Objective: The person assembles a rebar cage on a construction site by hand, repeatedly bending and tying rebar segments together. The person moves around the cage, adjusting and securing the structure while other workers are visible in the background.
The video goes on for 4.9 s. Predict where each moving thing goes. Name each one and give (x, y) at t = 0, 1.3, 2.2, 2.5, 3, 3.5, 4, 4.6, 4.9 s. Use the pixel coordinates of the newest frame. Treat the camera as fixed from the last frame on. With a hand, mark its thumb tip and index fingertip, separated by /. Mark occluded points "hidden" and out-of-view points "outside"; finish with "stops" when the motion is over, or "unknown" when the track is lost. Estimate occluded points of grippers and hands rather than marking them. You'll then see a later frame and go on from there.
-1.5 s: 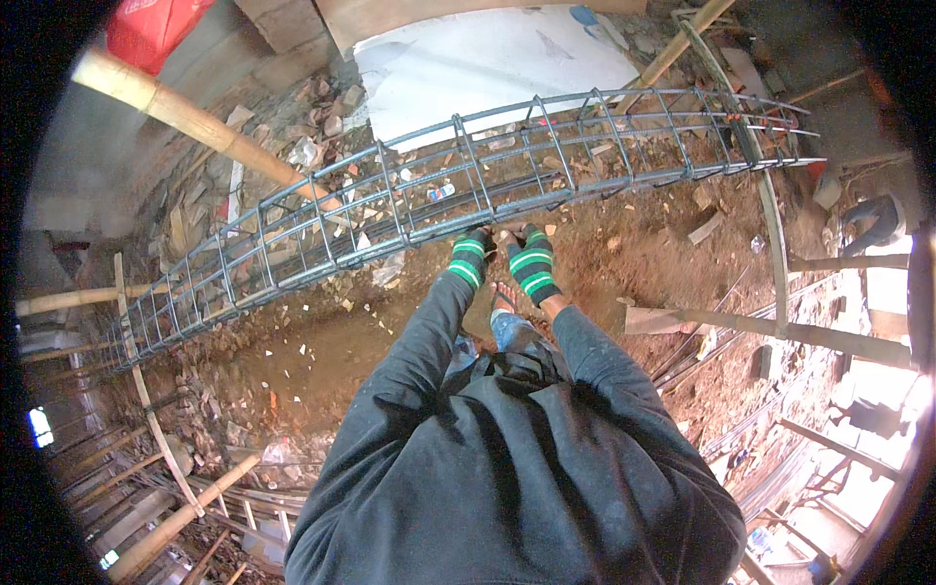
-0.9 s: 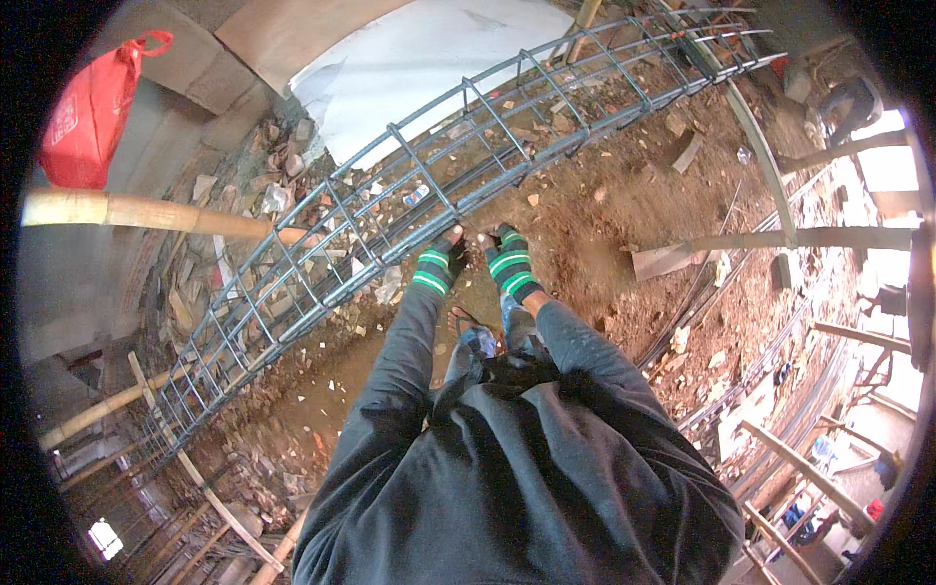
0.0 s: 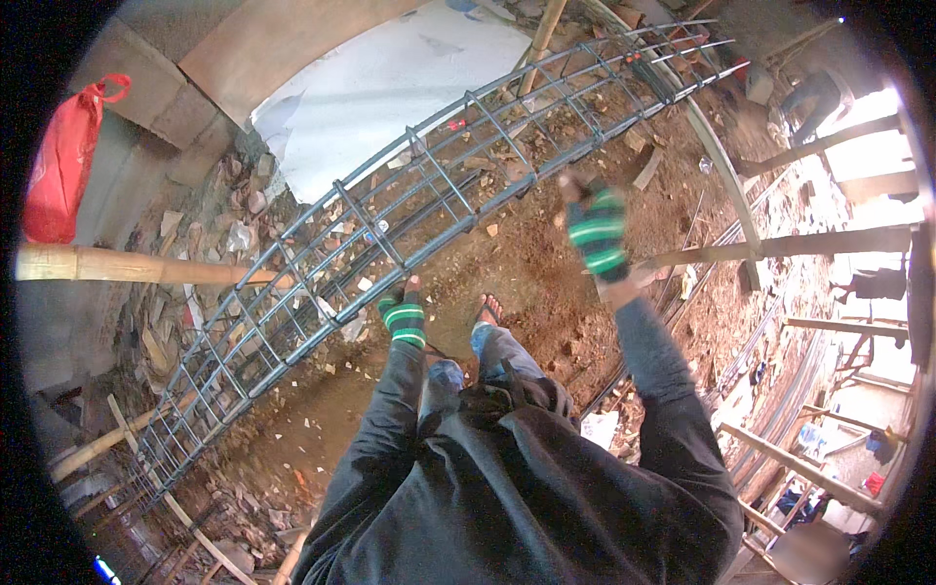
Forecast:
steel tying pincers with dark and orange handles: (654, 78) (449, 326) (440, 328) (449, 322) (435, 298) (443, 312) (453, 310) (457, 306) (449, 313)
left hand: (414, 278)/(411, 278) (417, 332)/(415, 331) (431, 318)/(426, 317) (443, 280)/(450, 292) (438, 277)/(440, 288) (441, 292)/(436, 297) (440, 297)/(455, 283) (445, 278)/(443, 287) (434, 285)/(430, 293)
right hand: (563, 185)/(569, 186) (457, 349)/(456, 330) (441, 313)/(442, 329) (453, 326)/(448, 331) (461, 326)/(458, 306) (450, 346)/(448, 338) (467, 321)/(460, 345) (455, 341)/(458, 313) (447, 328)/(444, 319)

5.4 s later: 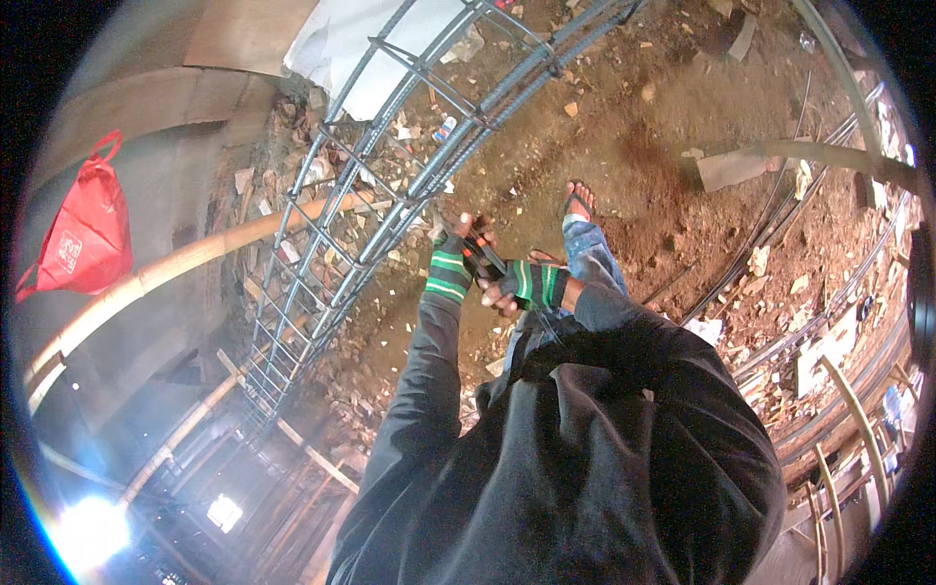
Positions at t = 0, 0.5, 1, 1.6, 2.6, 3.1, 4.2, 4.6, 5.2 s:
steel tying pincers with dark and orange handles: (477, 250) (514, 243) (526, 238) outside outside outside outside stops
thin piece of tie wire: hidden hidden hidden hidden hidden hidden hidden (533, 174) (493, 206)
left hand: (467, 216)/(479, 222) (494, 232)/(496, 224) (457, 240)/(465, 231) (475, 217)/(481, 220) (524, 132)/(532, 135) (530, 111)/(534, 114) (511, 140)/(524, 139) (507, 168)/(516, 165) (483, 203)/(487, 195)
right hand: (509, 263)/(483, 287) (526, 275)/(544, 254) (539, 227)/(542, 221) (611, 5)/outside outside outside (555, 159)/(549, 152) (539, 185)/(536, 179) (497, 216)/(490, 208)

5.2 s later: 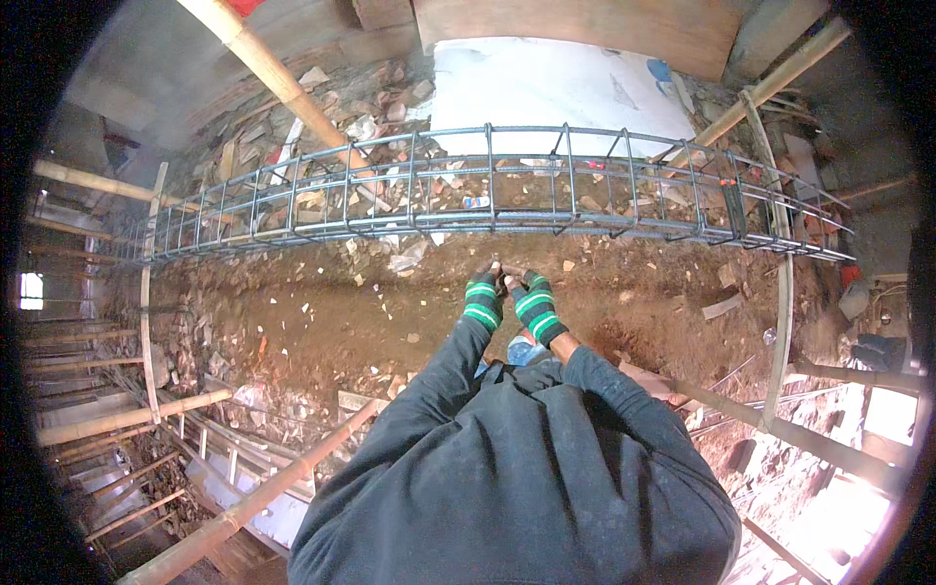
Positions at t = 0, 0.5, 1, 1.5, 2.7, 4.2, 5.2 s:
thin piece of tie wire: (505, 272) (478, 267) (426, 274) (409, 273) (435, 236) (434, 244) hidden
left hand: (497, 265)/(501, 263) (468, 262)/(470, 256) (417, 269)/(419, 262) (401, 265)/(403, 257) (427, 238)/(430, 238) (428, 254)/(431, 257) (381, 258)/(390, 264)
right hand: (509, 279)/(507, 271) (480, 277)/(476, 268) (433, 286)/(428, 275) (415, 284)/(411, 274) (445, 238)/(449, 216) (438, 244)/(446, 247) (410, 260)/(422, 259)

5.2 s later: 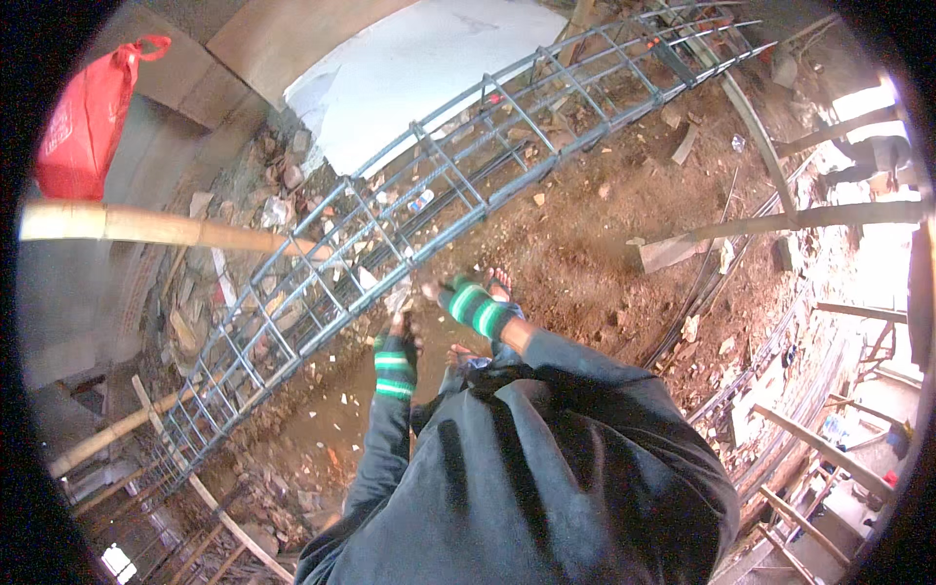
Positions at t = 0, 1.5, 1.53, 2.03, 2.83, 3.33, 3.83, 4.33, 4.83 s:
steel tying pincers with dark and orange handles: (670, 58) (463, 298) stops
left hand: (398, 318)/(408, 316) (410, 336)/(416, 338) (409, 340)/(415, 342) (416, 359)/(422, 363) (456, 270)/(472, 278) (451, 258)/(461, 267) (439, 269)/(457, 280) (451, 260)/(453, 284) (452, 263)/(461, 280)
right hand: (425, 299)/(432, 289) (473, 323)/(473, 305) (471, 321)/(471, 303) (459, 310)/(456, 305) (467, 340)/(474, 299) (478, 317)/(480, 296) (472, 310)/(468, 299) (476, 311)/(474, 300) (469, 302)/(469, 291)

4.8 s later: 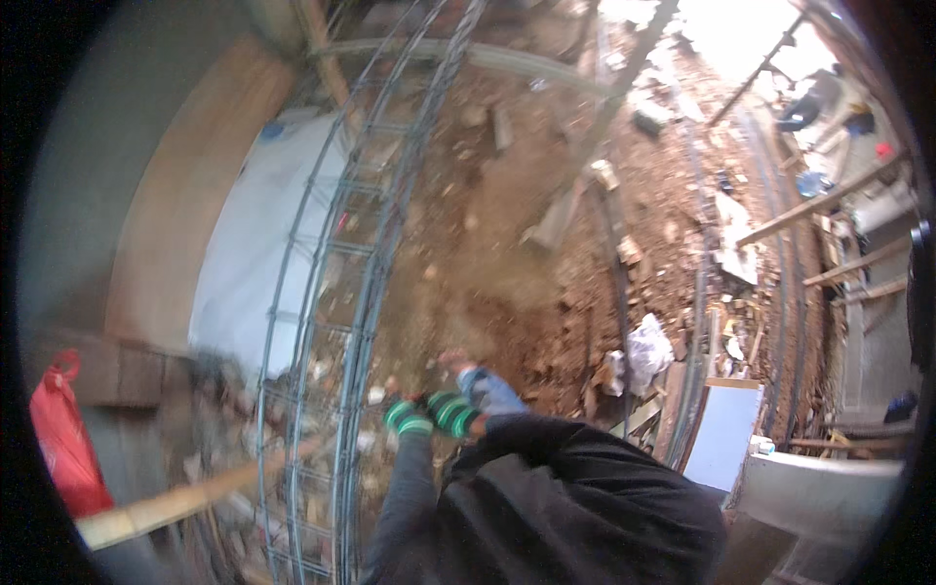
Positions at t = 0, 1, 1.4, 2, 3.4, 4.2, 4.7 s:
steel tying pincers with dark and orange handles: (415, 402) (405, 413) (409, 414) (410, 407) (416, 421) (429, 436) (423, 479)
left hand: (388, 384)/(406, 391) (405, 405)/(405, 399) (387, 407)/(405, 393) (396, 389)/(399, 398) (387, 392)/(396, 409) (405, 443)/(408, 434) (392, 475)/(389, 471)
right hand: (425, 402)/(420, 393) (423, 429)/(440, 421) (424, 423)/(439, 429) (426, 417)/(422, 404) (420, 442)/(414, 438) (468, 447)/(460, 441) (441, 497)/(446, 482)

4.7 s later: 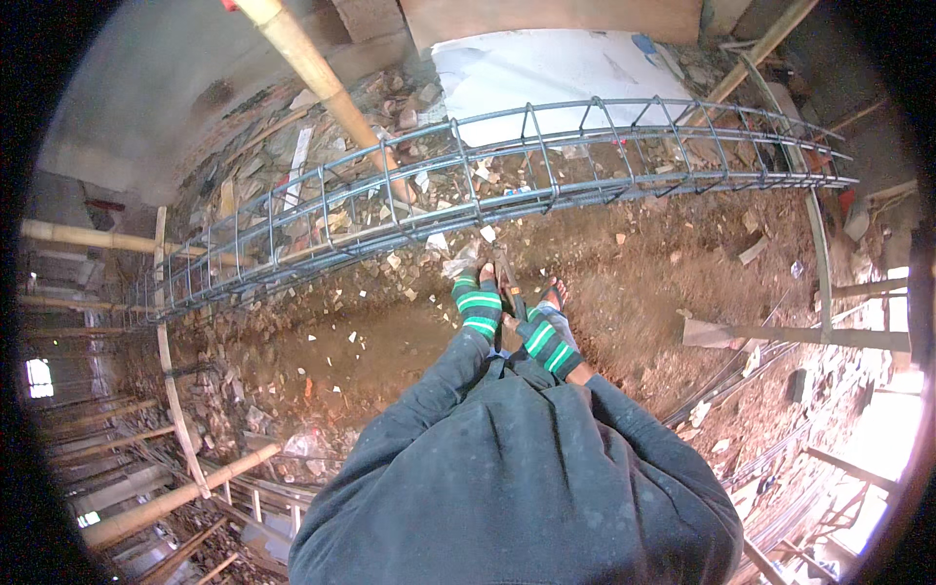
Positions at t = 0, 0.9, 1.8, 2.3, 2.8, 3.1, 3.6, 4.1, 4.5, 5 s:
steel tying pincers with dark and orange handles: (512, 294) (496, 279) (488, 272) (502, 275) (515, 267) (493, 262) (497, 278) stops
left hand: (486, 265)/(485, 260) (423, 252)/(418, 251) (456, 266)/(448, 269) (511, 249)/(520, 264) (517, 243)/(515, 253) (513, 247)/(512, 262) (515, 252)/(506, 264) (508, 245)/(500, 260) (511, 243)/(507, 260) (511, 254)/(513, 270)
right hand: (504, 320)/(514, 318) (491, 303)/(499, 300) (482, 283)/(480, 290) (499, 286)/(498, 292) (504, 303)/(523, 281) (499, 307)/(510, 287) (491, 309)/(496, 291) (489, 307)/(486, 306) (500, 304)/(507, 293) (500, 286)/(499, 301)

